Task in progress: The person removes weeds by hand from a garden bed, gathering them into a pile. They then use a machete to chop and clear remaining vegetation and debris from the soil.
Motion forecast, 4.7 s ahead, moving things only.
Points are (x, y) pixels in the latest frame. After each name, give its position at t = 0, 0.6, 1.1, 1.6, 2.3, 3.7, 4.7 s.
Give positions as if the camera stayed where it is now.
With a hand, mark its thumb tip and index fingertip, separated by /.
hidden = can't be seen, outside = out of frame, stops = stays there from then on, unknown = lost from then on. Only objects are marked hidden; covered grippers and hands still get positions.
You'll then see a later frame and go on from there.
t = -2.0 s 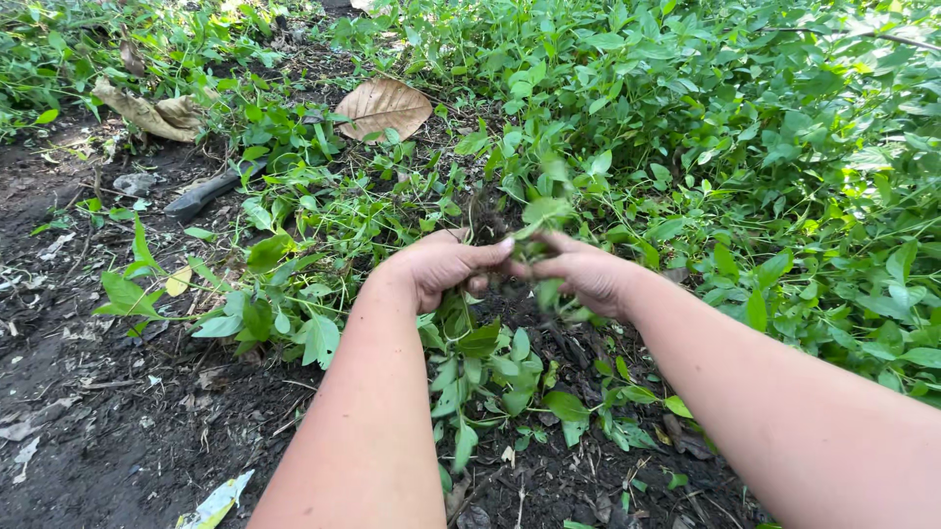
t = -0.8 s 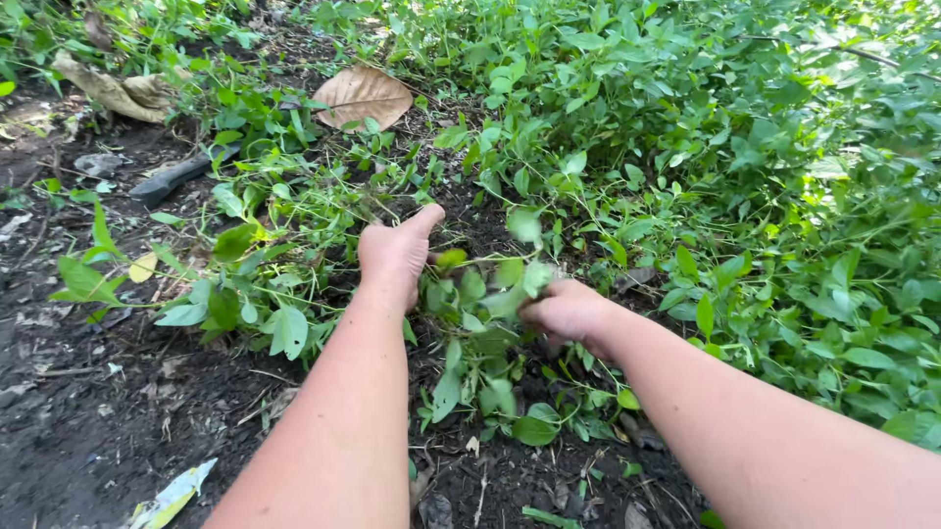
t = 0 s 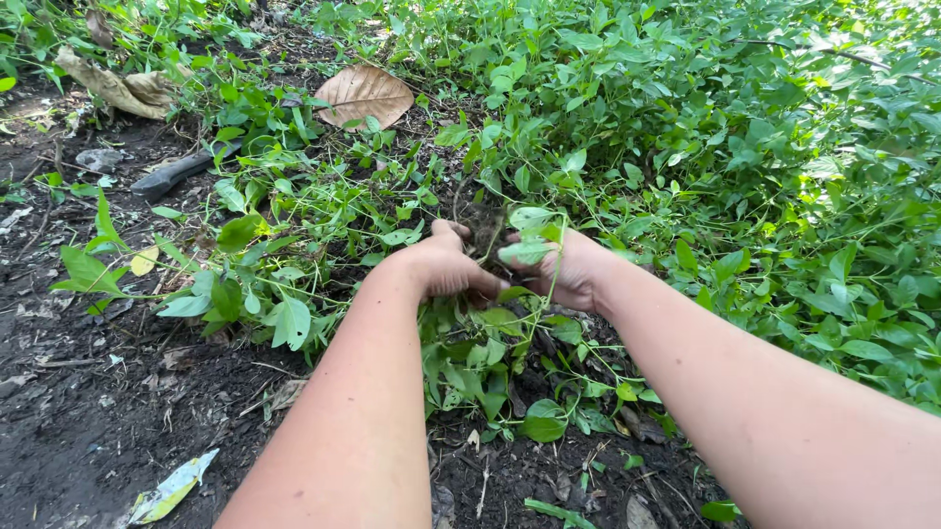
bunch of green weeds: (485, 323) (487, 325) (352, 303) (415, 317) (419, 258) (367, 265) (345, 254)
left hand: (504, 287)/(455, 237) (471, 259)/(459, 261) (258, 266)/(130, 248) (376, 298)/(349, 297) (379, 212)/(341, 193) (337, 207)/(357, 199) (296, 337)/(294, 328)
right hand: (501, 251)/(496, 239) (537, 236)/(536, 242) (516, 366)/(541, 321) (489, 389)/(524, 309) (479, 223)/(470, 235) (366, 195)/(363, 204) (294, 261)/(324, 235)

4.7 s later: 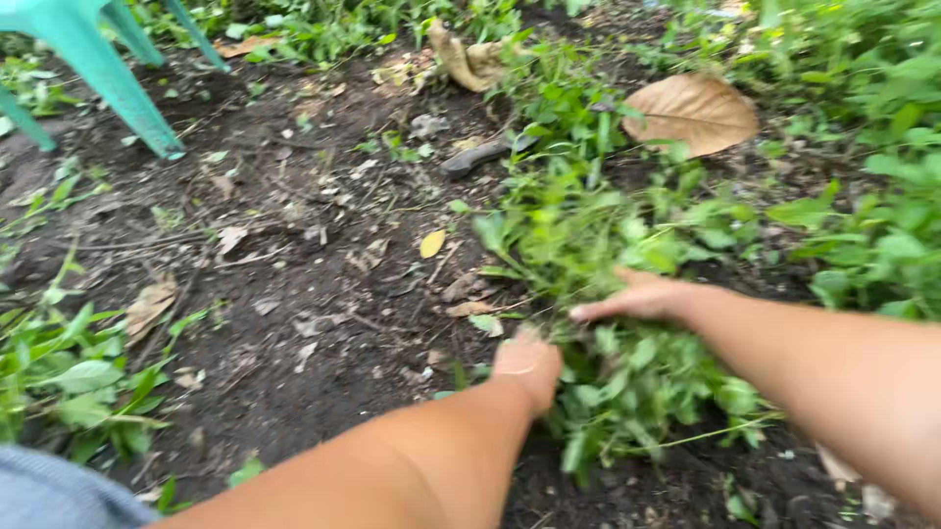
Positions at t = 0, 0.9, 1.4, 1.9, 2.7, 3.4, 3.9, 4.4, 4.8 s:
bunch of green weeds: (625, 323) (844, 137) (711, 84) (623, 2) outside outside outside outside outside
curled tan dried leaf: (473, 62) (473, 62) (473, 62) (473, 62) (473, 62) (473, 62) (473, 62) (400, 12) (423, 44)
left hand: (539, 378)/(538, 364) (541, 197)/(541, 200) (526, 188)/(526, 196) (539, 139)/(535, 146) (533, 100)/(503, 117) (515, 19)/(488, 51) (488, 20)/(478, 34) outside (479, 21)/(473, 31)
right hand: (579, 319)/(603, 282) (732, 148)/(749, 135) (704, 159)/(737, 131) (712, 87)/(746, 51) (596, 103)/(674, 77) (490, 39)/(483, 51) outside (579, 67)/(580, 83) (592, 104)/(601, 129)

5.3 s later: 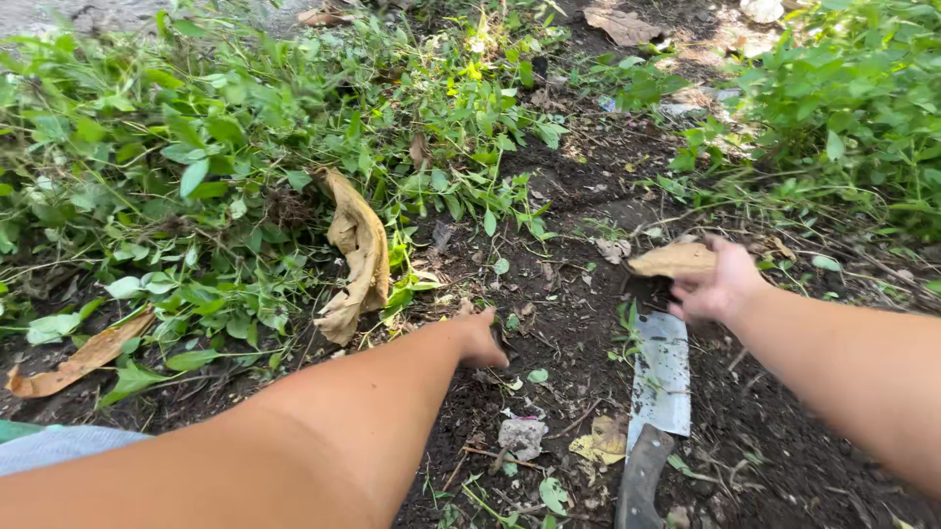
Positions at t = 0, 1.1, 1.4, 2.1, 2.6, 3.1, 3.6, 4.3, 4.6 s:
machete with dark handle: (656, 411) (671, 397) (670, 404) (672, 384) (805, 385) (872, 417) (896, 435) outside outside
large flat brown leaf: (676, 260) (433, 169) stops
small dark dried leaf: hidden (514, 313) (406, 107) (412, 150) (412, 150) (412, 150) (412, 150) hidden hidden
left hand: (503, 364)/(487, 306) (507, 292)/(508, 294) (487, 163)/(455, 118) (535, 426)/(514, 389) (543, 407)/(515, 388) (684, 379)/(646, 349) (873, 388)/(840, 340) (901, 406)/(879, 385) (874, 420)/(846, 403)
right hand: (708, 237)/(681, 263) (628, 517)/(642, 445) (638, 522)/(660, 439) (692, 483)/(725, 454) (855, 470)/(868, 464) (916, 515)/(913, 522) outside outside outside

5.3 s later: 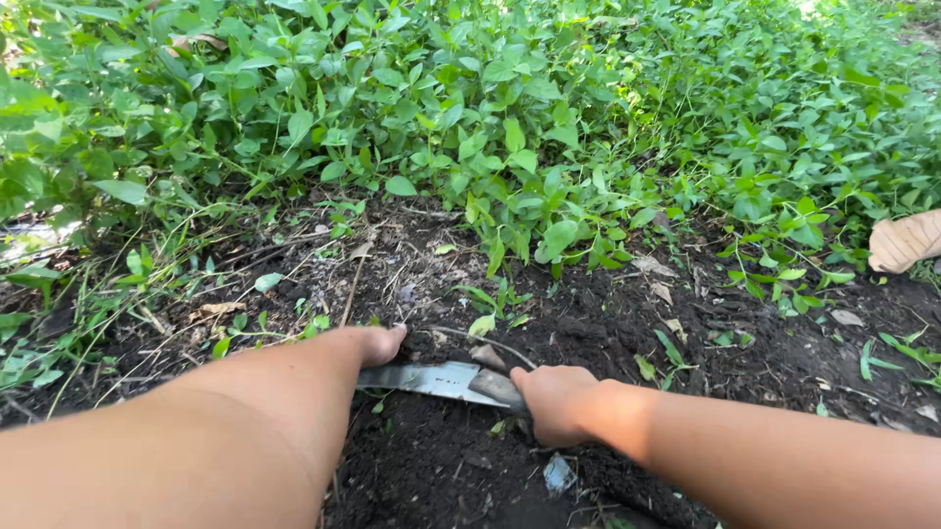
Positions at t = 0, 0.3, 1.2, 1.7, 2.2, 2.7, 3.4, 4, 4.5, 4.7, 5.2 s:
machete with dark handle: (456, 382) (463, 346) (479, 269) (493, 253) (466, 278) (454, 283) (452, 336) (456, 331) (443, 335) (438, 337) (426, 340)
left hand: (399, 328)/(381, 340) (396, 334)/(376, 347) (373, 327)/(356, 337) (410, 322)/(388, 336) (428, 361)/(396, 383) (404, 353)/(358, 334) (370, 406)/(344, 432) (389, 435)/(342, 420) (384, 467)/(338, 440) (360, 491)/(307, 462) outside/(315, 518)
right hand: (544, 421)/(527, 391) (527, 374)/(543, 354) (517, 280)/(531, 274) (522, 257)/(540, 241) (492, 279)/(498, 267) (498, 290)/(496, 284) (462, 351)/(477, 353) (499, 368)/(489, 361) (449, 348)/(446, 350) (435, 362)/(429, 361) (438, 360)/(461, 369)

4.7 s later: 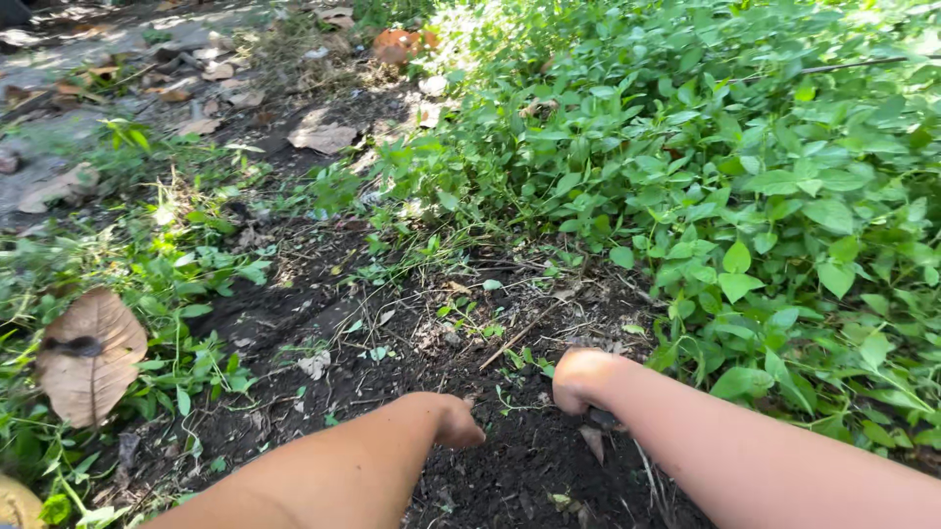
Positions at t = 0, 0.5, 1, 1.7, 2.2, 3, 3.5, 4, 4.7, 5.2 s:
machete with dark handle: (593, 383) (584, 380) outside outside outside outside outside outside outside outside
left hand: (477, 442)/(466, 401) (443, 489)/(447, 434) outside/(471, 526) outside outside outside outside outside outside outside
right hand: (586, 405)/(585, 403) (585, 403)/(597, 424) outside outside outside outside outside outside outside outside

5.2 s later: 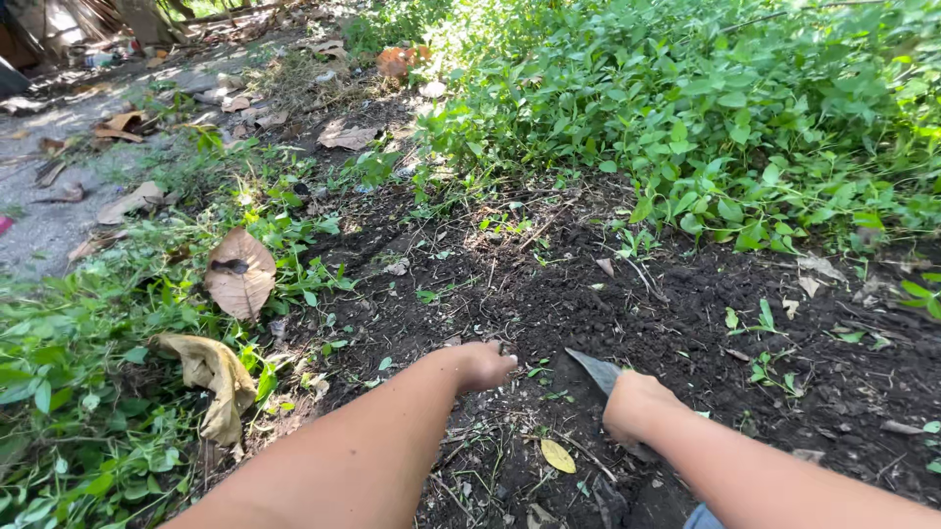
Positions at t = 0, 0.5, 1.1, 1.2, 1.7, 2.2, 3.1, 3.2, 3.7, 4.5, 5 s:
machete with dark handle: (601, 373) (595, 374) (585, 364) (582, 363) (582, 363) (603, 399) (502, 458) (498, 437) (470, 365) (472, 390) (523, 385)
left hand: (512, 362)/(496, 348) (511, 350)/(493, 331) (541, 343)/(538, 329) (535, 346)/(535, 334) (544, 365)/(550, 351) (551, 427)/(555, 420) (451, 388)/(477, 393) (454, 370)/(477, 357) (429, 374)/(438, 382) (430, 343)/(455, 330) (455, 374)/(470, 359)
right hand: (630, 435)/(632, 412) (622, 403)/(631, 397) (594, 401)/(607, 400) (589, 403)/(602, 399) (573, 405)/(593, 410) (591, 433)/(613, 439) (472, 499)/(491, 517) (467, 481)/(491, 496) (436, 404)/(459, 402) (452, 419)/(478, 414) (500, 419)/(525, 430)

